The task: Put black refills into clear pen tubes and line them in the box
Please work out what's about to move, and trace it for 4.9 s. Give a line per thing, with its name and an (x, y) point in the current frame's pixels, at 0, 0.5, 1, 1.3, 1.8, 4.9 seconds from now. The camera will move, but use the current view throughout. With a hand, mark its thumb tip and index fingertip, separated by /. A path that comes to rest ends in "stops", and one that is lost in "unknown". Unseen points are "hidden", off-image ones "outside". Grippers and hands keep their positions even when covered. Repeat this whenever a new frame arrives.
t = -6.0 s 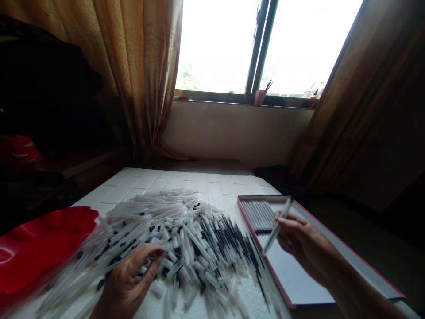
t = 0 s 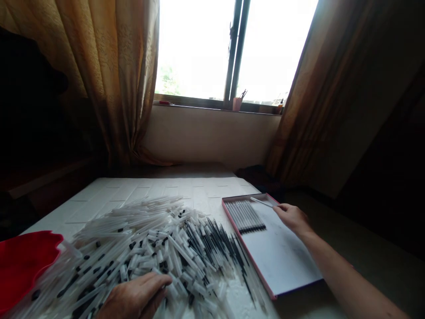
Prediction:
assembled clear pen: (266, 204) (263, 207) (260, 211) (258, 213) stops
black pen refill: hidden hidden hidden hidden (202, 238) (203, 250)

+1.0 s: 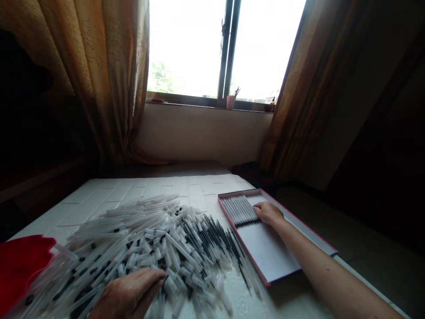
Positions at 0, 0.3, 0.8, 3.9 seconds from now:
black pen refill: hidden hidden (199, 235) (200, 245)

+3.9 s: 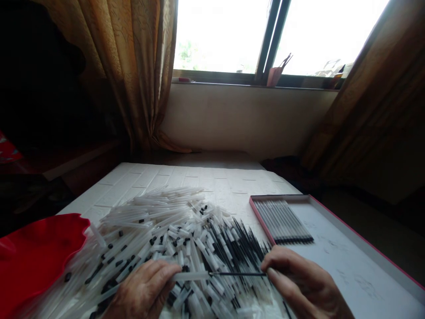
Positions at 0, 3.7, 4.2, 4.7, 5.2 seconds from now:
clear pen tube: (185, 277) (207, 304) (207, 303) (201, 294) (180, 278)
clear pen cap: hidden (236, 290) (235, 290) (238, 275) hidden
right hand: (269, 266)/(266, 276) (235, 296)/(230, 294) (235, 295)/(231, 294) (240, 278)/(236, 277) (232, 296)/(230, 302)

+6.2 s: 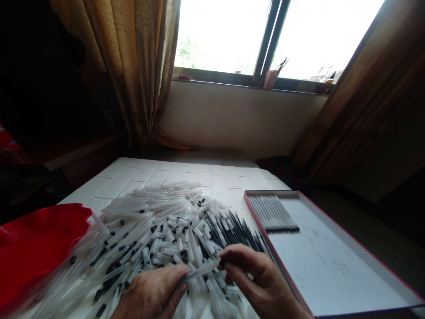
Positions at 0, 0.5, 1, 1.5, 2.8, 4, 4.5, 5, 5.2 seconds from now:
clear pen tube: (198, 271) (198, 274) (199, 275) (203, 283) (200, 277) (199, 268) (199, 273) (194, 262) (194, 261)
left hand: (185, 286)/(190, 282) (186, 288)/(191, 284) (185, 293)/(193, 285) (185, 294)/(194, 287) (183, 292)/(191, 286) (183, 279)/(189, 276) (185, 280)/(188, 273) (181, 271)/(179, 260) (180, 267)/(178, 259)
right hand: (224, 266)/(218, 262) (225, 267)/(218, 264) (223, 271)/(217, 267) (223, 266)/(234, 294) (222, 269)/(223, 280) (219, 265)/(217, 270) (219, 268)/(218, 276) (222, 262)/(220, 270) (221, 263)/(221, 272)

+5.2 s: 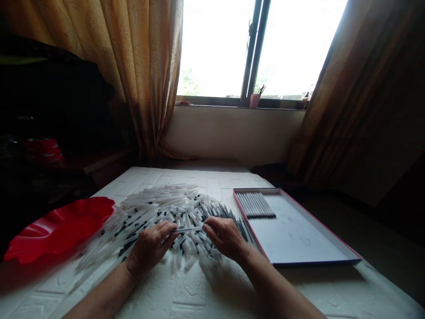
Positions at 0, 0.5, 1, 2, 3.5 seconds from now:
left hand: (178, 234)/(177, 231) (177, 239)/(179, 231) (176, 238)/(177, 229) (169, 232)/(169, 225) (166, 228)/(166, 223)

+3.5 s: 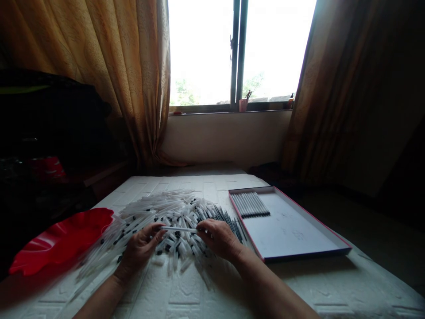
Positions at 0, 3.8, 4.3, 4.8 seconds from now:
clear pen tube: (179, 229) (184, 270) (185, 268) (185, 238)
right hand: (197, 233)/(197, 232) (193, 267)/(196, 273) (192, 262)/(194, 269) (200, 234)/(195, 237)

